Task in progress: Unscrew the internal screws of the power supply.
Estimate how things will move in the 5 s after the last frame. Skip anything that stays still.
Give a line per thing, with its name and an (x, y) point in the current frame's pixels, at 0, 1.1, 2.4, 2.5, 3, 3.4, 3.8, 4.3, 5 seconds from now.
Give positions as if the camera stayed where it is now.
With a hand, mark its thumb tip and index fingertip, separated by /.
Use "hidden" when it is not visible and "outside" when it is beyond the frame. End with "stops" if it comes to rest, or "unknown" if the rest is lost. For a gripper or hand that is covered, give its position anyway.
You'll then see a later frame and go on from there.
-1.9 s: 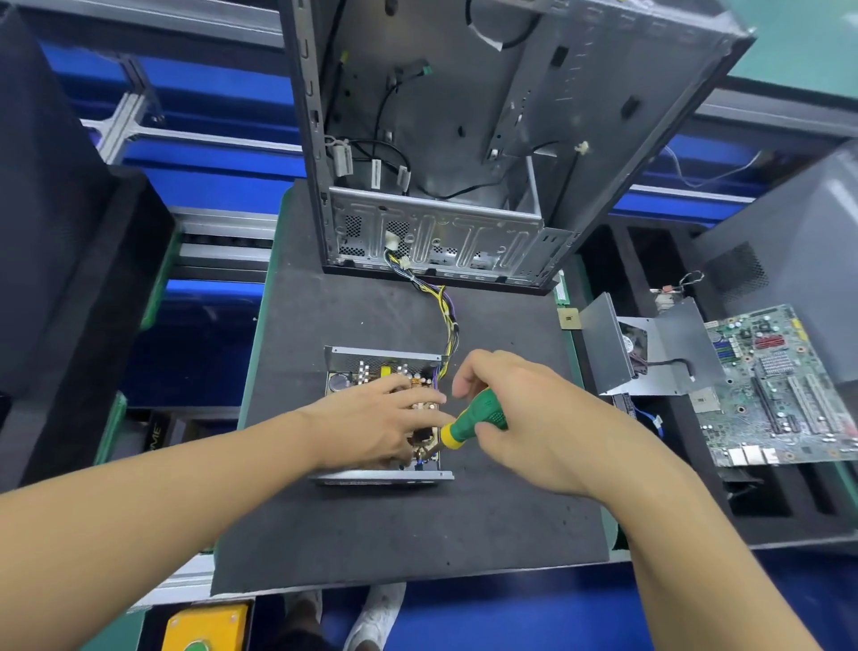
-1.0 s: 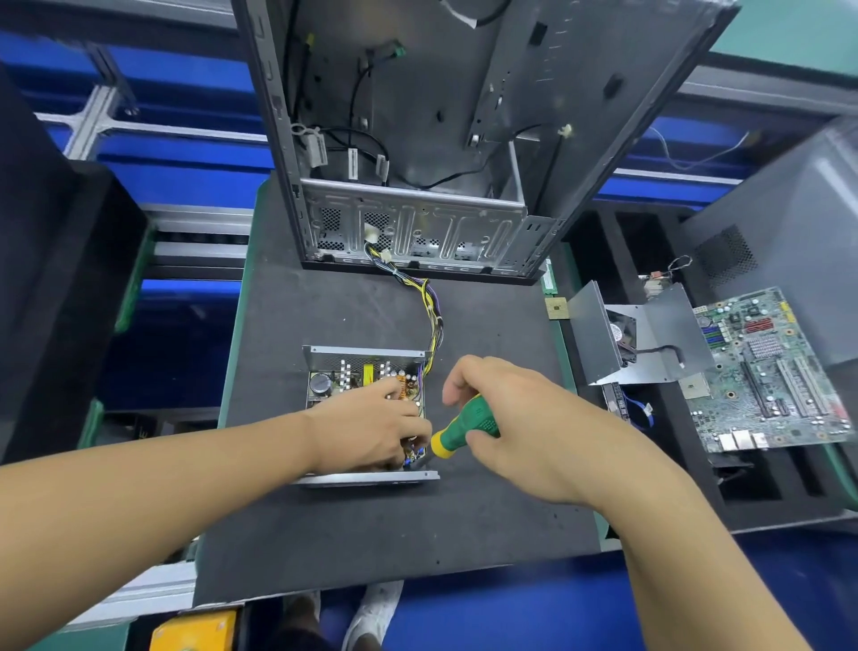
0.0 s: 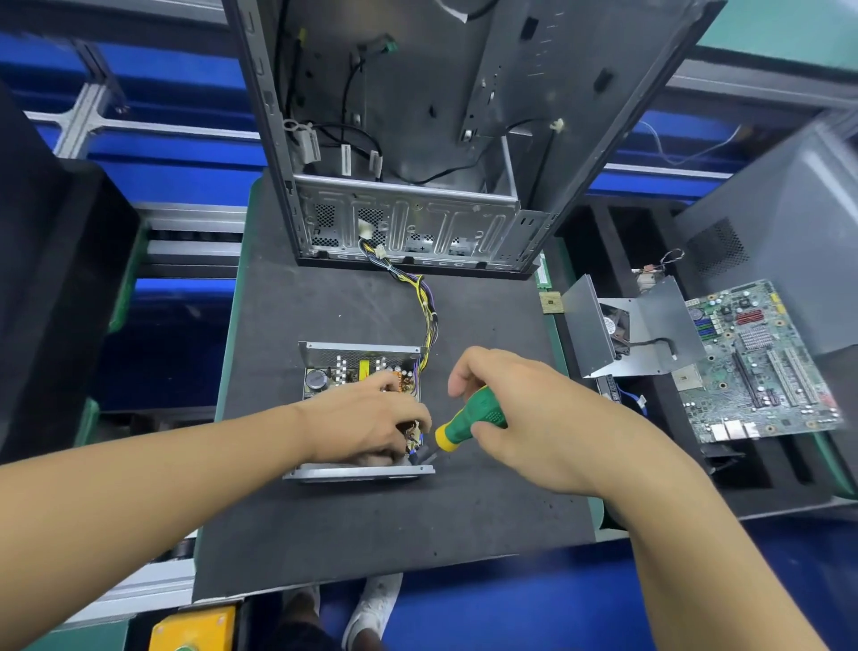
green and yellow screwdriver: (463, 424) (511, 376) outside outside outside (774, 405) (500, 350) (478, 348) (518, 339)
open power supply with cables: (362, 412) (381, 388) (381, 388) (381, 388) (381, 388) (381, 388) (368, 417) (360, 411) (366, 420)
left hand: (390, 443)/(388, 454) (429, 352)/(432, 385) (658, 458)/(667, 461) (651, 459)/(658, 463) (673, 452)/(679, 449) (607, 391)/(605, 392) (404, 365)/(403, 329) (451, 367)/(413, 347) (435, 344)/(431, 355)
right hand: (477, 418)/(450, 394) (515, 362)/(511, 343) outside outside outside (799, 356)/(800, 357) (499, 318)/(499, 313) (482, 326)/(479, 319) (524, 319)/(524, 310)

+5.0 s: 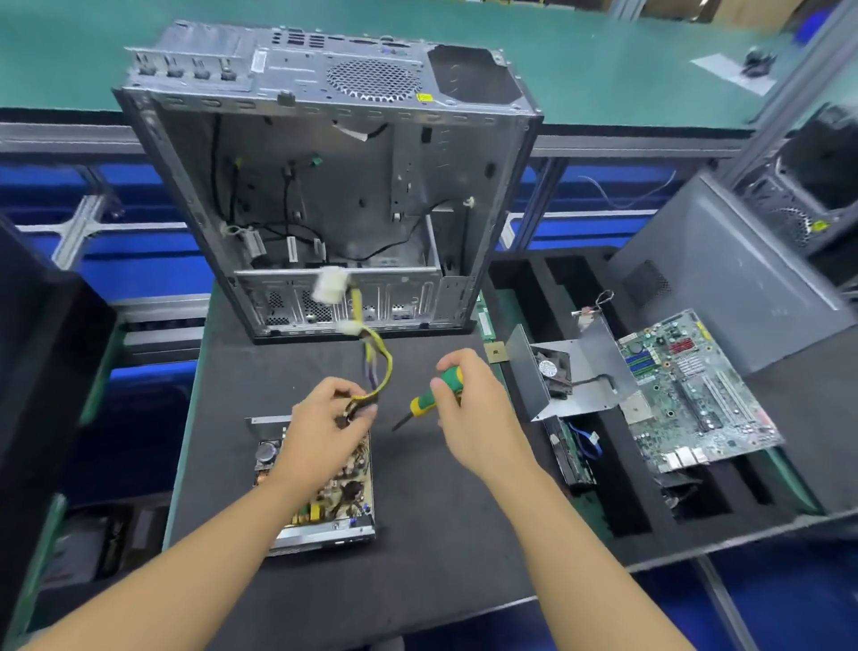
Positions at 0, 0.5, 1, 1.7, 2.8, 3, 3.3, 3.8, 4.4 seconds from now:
green and yellow screwdriver: (433, 395) (386, 400) (386, 405) (381, 407) (354, 404) (352, 418) (338, 427) (350, 408) (367, 398)
left hand: (371, 406)/(368, 416) (319, 402)/(300, 431) (315, 402)/(289, 430) (313, 402)/(291, 429) (333, 402)/(304, 423) (334, 411)/(319, 394) (342, 405)/(293, 407) (342, 403)/(294, 409) (354, 406)/(308, 412)
right hand: (437, 375)/(436, 368) (387, 387)/(385, 380) (391, 389)/(387, 382) (379, 399)/(378, 386) (341, 406)/(355, 391) (374, 416)/(342, 414) (326, 401)/(330, 405) (331, 402)/(345, 390) (351, 399)/(365, 383)

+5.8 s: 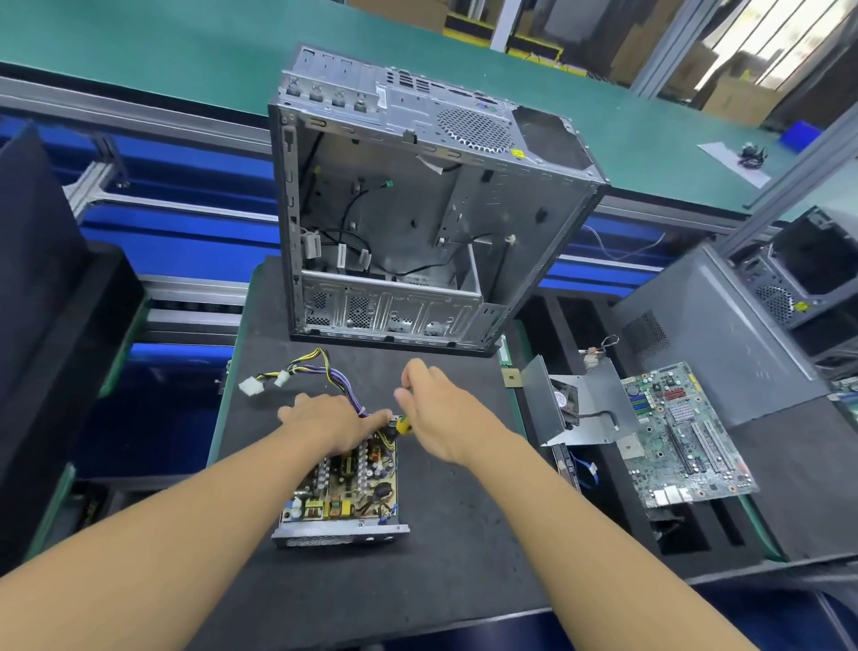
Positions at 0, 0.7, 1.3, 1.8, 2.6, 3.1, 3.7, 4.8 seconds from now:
green and yellow screwdriver: (404, 423) (418, 423) (413, 418) (417, 413) (407, 423) (405, 424) (402, 423) (409, 406)
right hand: (399, 389)/(409, 394) (410, 385)/(429, 385) (412, 390)/(425, 389) (413, 408)/(417, 393) (401, 390)/(409, 388) (394, 390)/(405, 391) (394, 388)/(407, 390) (411, 407)/(403, 394)

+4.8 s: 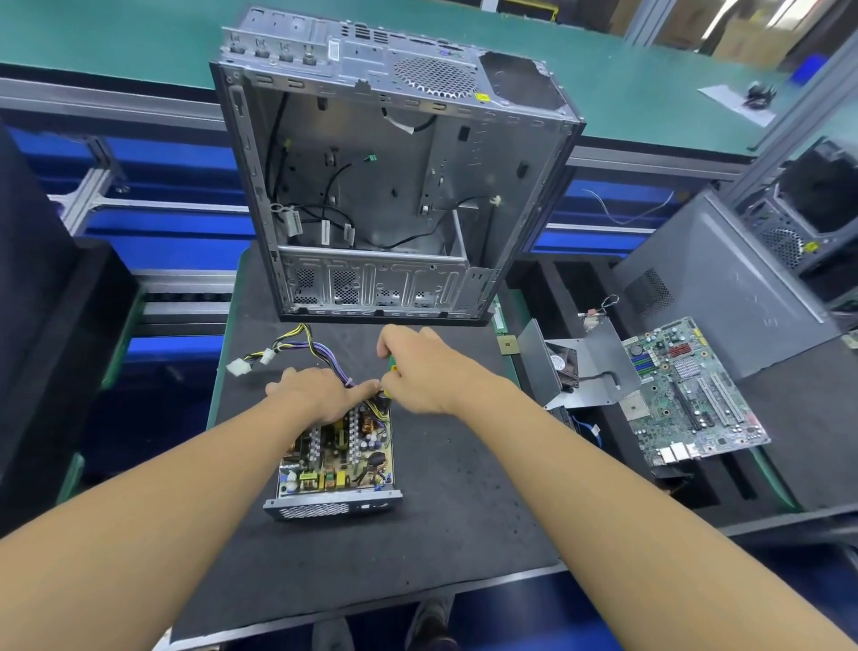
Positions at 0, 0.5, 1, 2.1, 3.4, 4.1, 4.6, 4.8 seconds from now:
green and yellow screwdriver: (391, 372) (390, 374) (393, 374) (390, 389) (393, 390) (403, 371) (419, 381) (425, 380)
right hand: (392, 372)/(384, 360) (392, 369)/(387, 359) (389, 374)/(385, 355) (388, 361)/(393, 354) (392, 355)/(396, 345) (390, 379)/(393, 358) (416, 356)/(422, 360) (424, 351)/(431, 358)

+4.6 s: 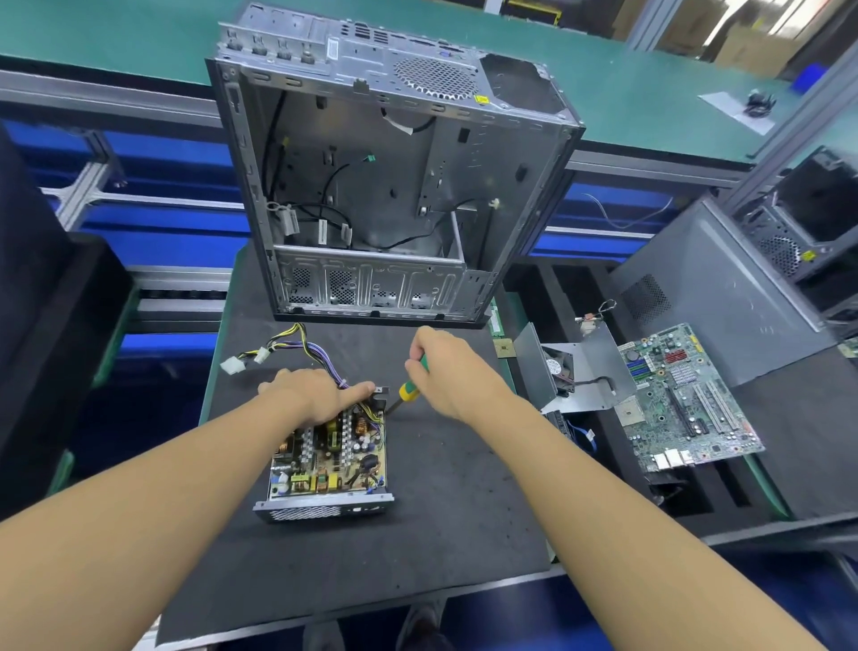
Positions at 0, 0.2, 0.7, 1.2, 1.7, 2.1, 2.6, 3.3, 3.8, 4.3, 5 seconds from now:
green and yellow screwdriver: (413, 384) (419, 383) (440, 358) (470, 360) (585, 391) (669, 442) (724, 458) (522, 401) (417, 436) (411, 435) (405, 436)
open power supply with cables: (328, 458) (329, 457) (330, 455) (335, 440) (335, 440) (335, 440) (335, 440) (335, 440) (332, 452) stops
left hand: (377, 383)/(323, 394) (377, 381)/(326, 394) (338, 391)/(283, 404) (412, 428)/(419, 413) (481, 423)/(488, 434) (564, 476)/(576, 486) (623, 478)/(622, 481) (445, 373)/(458, 379) (379, 466)/(385, 470) (366, 456)/(365, 467) (364, 458)/(364, 470)
right hand: (411, 358)/(416, 363) (419, 354)/(426, 361) (452, 315)/(462, 313) (495, 313)/(506, 312) (608, 351)/(622, 354) (684, 408)/(704, 409) (745, 427)/(761, 427) (522, 362)/(536, 365) (403, 418)/(416, 418) (401, 417)/(413, 418) (391, 422)/(404, 421)

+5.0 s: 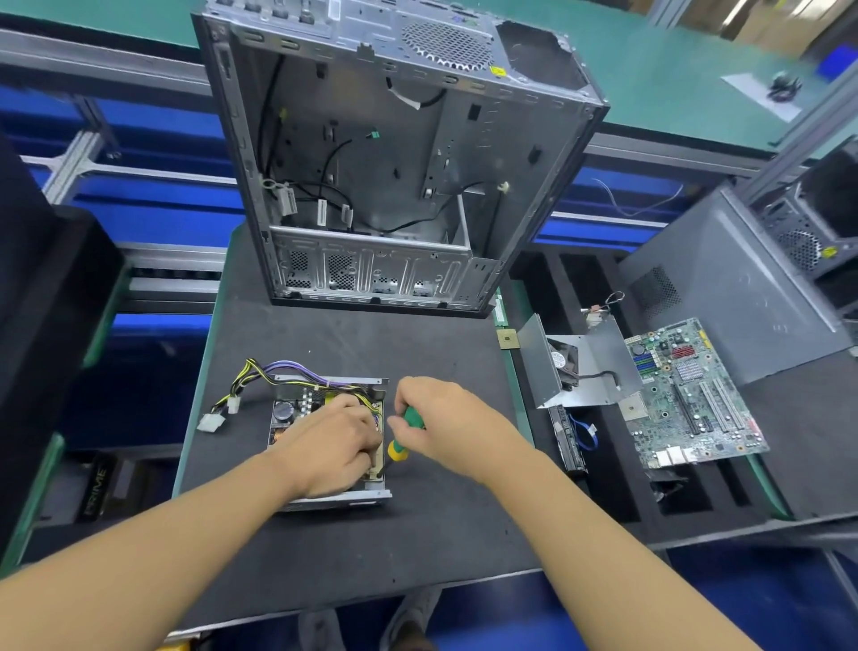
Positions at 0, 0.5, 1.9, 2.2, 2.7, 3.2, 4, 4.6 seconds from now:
green and yellow screwdriver: (405, 432) (393, 435) (380, 450) (385, 455) (384, 442) (396, 440) (390, 434) (386, 443)
left hand: (362, 451)/(362, 463) (367, 449)/(367, 463) (362, 448)/(347, 461) (359, 455)/(358, 467) (355, 435)/(358, 392) (353, 436)/(360, 390) (343, 430)/(361, 400) (342, 431)/(360, 388)
right hand: (390, 417)/(404, 417) (371, 433)/(395, 414) (377, 447)/(382, 443) (377, 431)/(386, 425) (379, 433)/(382, 419) (400, 431)/(388, 420) (387, 432)/(380, 418) (391, 455)/(378, 422)

